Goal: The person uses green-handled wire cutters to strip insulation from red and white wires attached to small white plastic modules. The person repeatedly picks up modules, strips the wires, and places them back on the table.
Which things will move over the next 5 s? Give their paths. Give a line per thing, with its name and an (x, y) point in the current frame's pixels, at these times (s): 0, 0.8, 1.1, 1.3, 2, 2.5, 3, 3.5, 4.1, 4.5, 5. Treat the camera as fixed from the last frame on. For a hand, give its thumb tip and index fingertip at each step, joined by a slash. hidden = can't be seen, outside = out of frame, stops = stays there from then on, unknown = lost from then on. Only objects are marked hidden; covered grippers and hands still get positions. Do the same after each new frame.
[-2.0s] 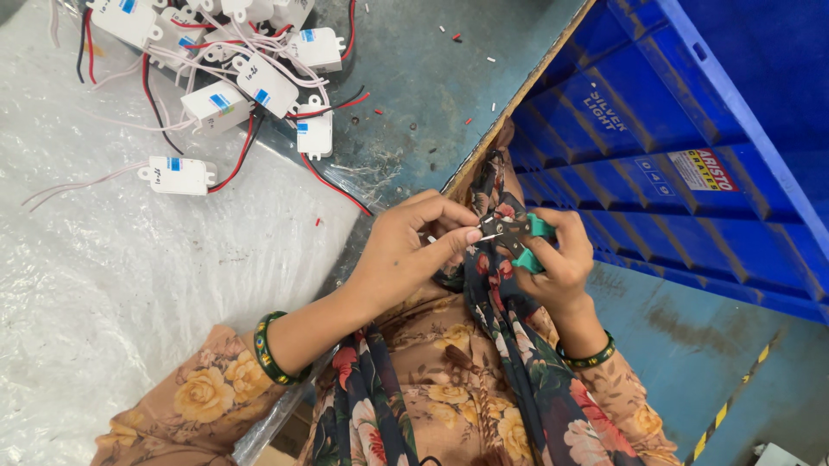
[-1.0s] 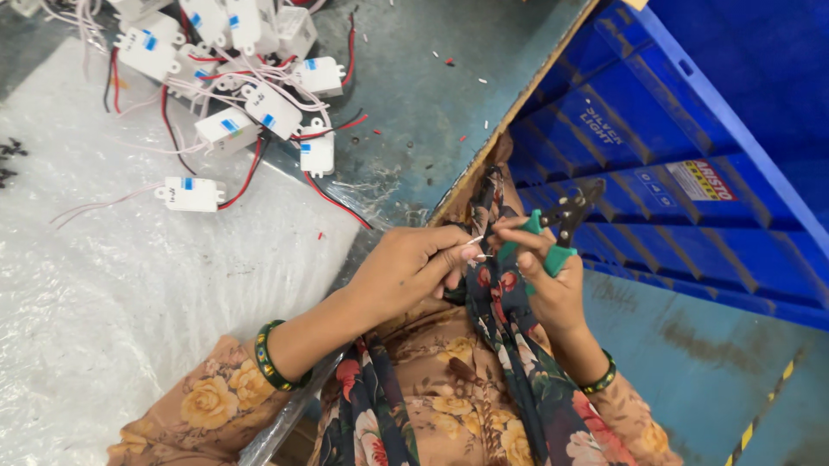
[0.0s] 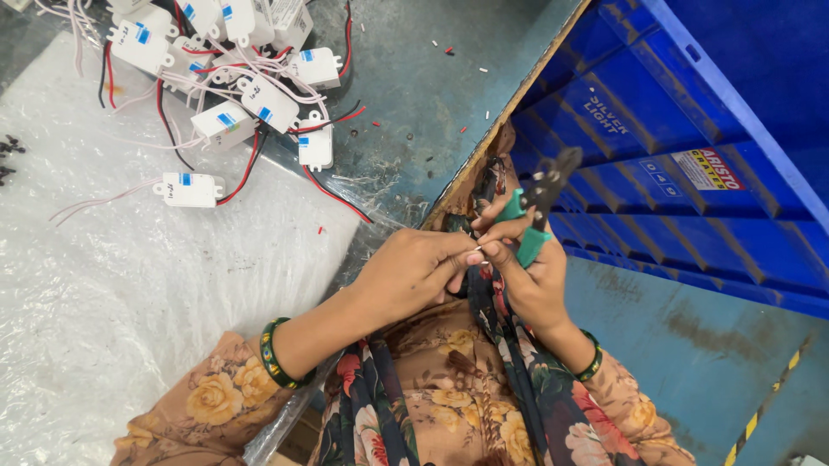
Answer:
green-handled wire cutters: (534, 207) (673, 184) (666, 200) (667, 213) (599, 184) (570, 194) (625, 243) (566, 226) (539, 179) (582, 171) (544, 170)
white plastic module with wires: (315, 66) (315, 66) (315, 66) (315, 66) (315, 66) (315, 66) (315, 66) (366, 34) outside (475, 259) (446, 256)
left hand: (476, 255)/(470, 269) (510, 201)/(527, 204) outside outside outside outside unknown
right hand: (484, 247)/(485, 241) (622, 202)/(624, 202) (629, 215)/(624, 218) (632, 225)/(627, 226) (574, 211)/(567, 212) (548, 221)/(544, 218) (619, 246)/(591, 269) (552, 235)/(526, 252) (519, 198)/(494, 208) (520, 214)/(507, 202) (487, 218)/(489, 211)

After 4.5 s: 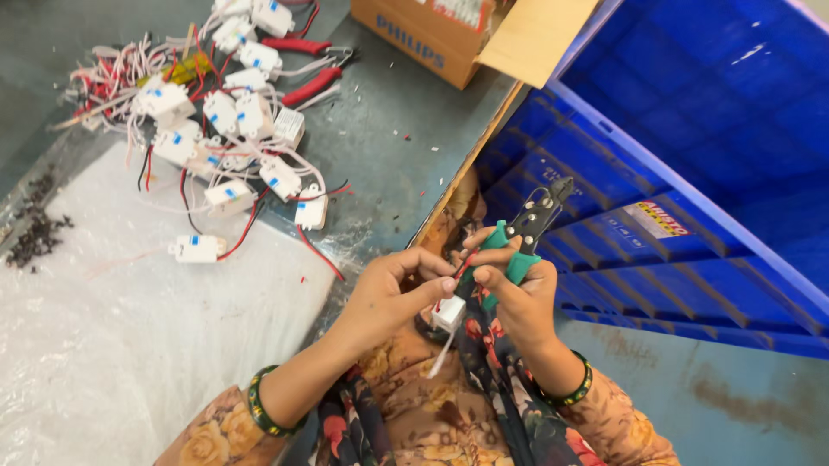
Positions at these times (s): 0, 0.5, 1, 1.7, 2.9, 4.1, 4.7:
green-handled wire cutters: (521, 237) (498, 239) (493, 263) (479, 280) (478, 279) (482, 293) (531, 268)
white plastic module with wires: (448, 313) (424, 313) (402, 312) hidden hidden hidden hidden
left hand: (452, 286)/(455, 278) (436, 283)/(434, 283) (431, 279)/(438, 266) (432, 277)/(442, 265) (432, 278)/(439, 267) (441, 285)/(445, 288) (438, 285)/(443, 288)
right hand: (478, 274)/(471, 266) (460, 281)/(462, 276) (475, 281)/(463, 265) (479, 307)/(458, 274) (478, 293)/(467, 268) (470, 304)/(484, 295) (533, 278)/(507, 293)

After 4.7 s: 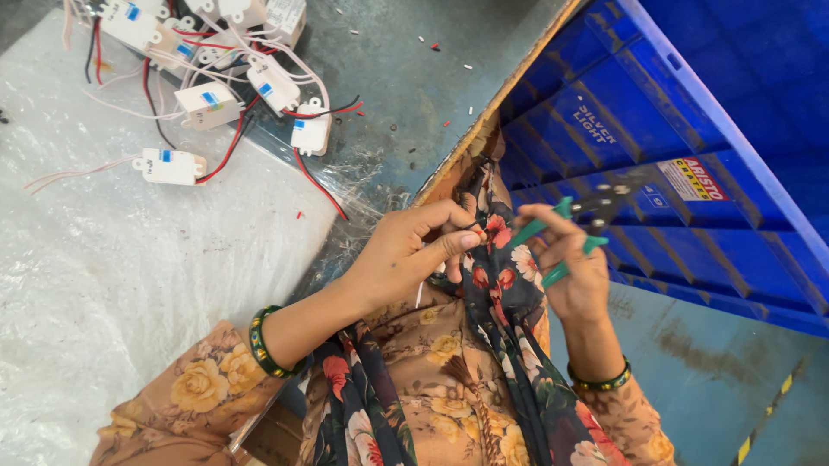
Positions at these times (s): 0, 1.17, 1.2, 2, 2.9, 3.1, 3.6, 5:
green-handled wire cutters: (576, 227) (512, 228) (510, 228) (501, 231) (511, 241) (503, 240) (543, 219) (505, 238)
white plastic module with wires: hidden (432, 275) (432, 275) (437, 273) (444, 275) (439, 275) (427, 276) (411, 242)
left hand: (473, 238)/(476, 241) (468, 232)/(471, 238) (469, 232)/(471, 238) (468, 235)/(470, 238) (473, 239)/(473, 242) (471, 241)/(464, 245) (474, 233)/(473, 243) (390, 156)/(407, 165)
right hand: (579, 239)/(541, 251) (511, 231)/(507, 224) (510, 231)/(506, 226) (507, 251)/(484, 211) (487, 247)/(511, 238) (487, 253)/(497, 241) (540, 234)/(501, 214) (465, 259)/(469, 242)

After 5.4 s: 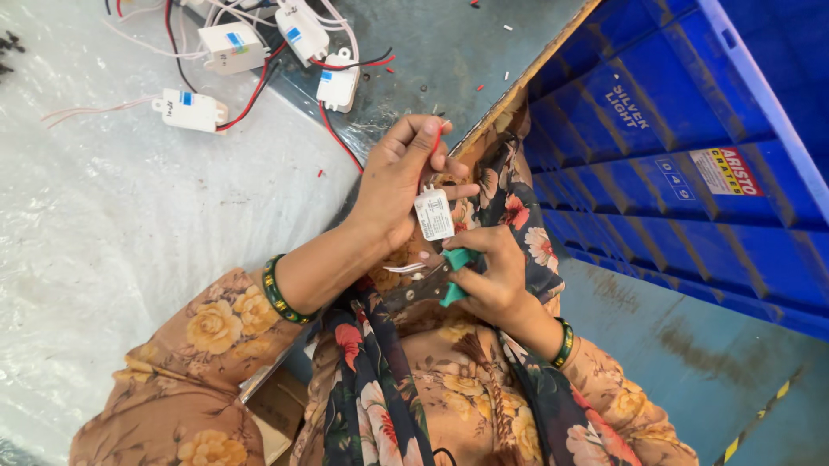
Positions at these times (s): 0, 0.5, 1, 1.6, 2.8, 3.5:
green-handled wire cutters: (443, 276) (549, 193) (540, 198) (604, 200) (592, 195) (580, 194)
white plastic module with wires: (434, 215) (482, 208) hidden hidden (484, 267) (476, 262)
left hand: (426, 125)/(444, 134) (483, 183)/(458, 101) (507, 230)/(512, 214) (523, 257)/(519, 243) (508, 254)/(510, 242) (505, 238)/(512, 232)
right hand: (435, 272)/(453, 268) (513, 225)/(512, 221) (504, 237)/(501, 235) (552, 239)/(548, 227) (533, 222)/(537, 219) (528, 228)/(524, 221)

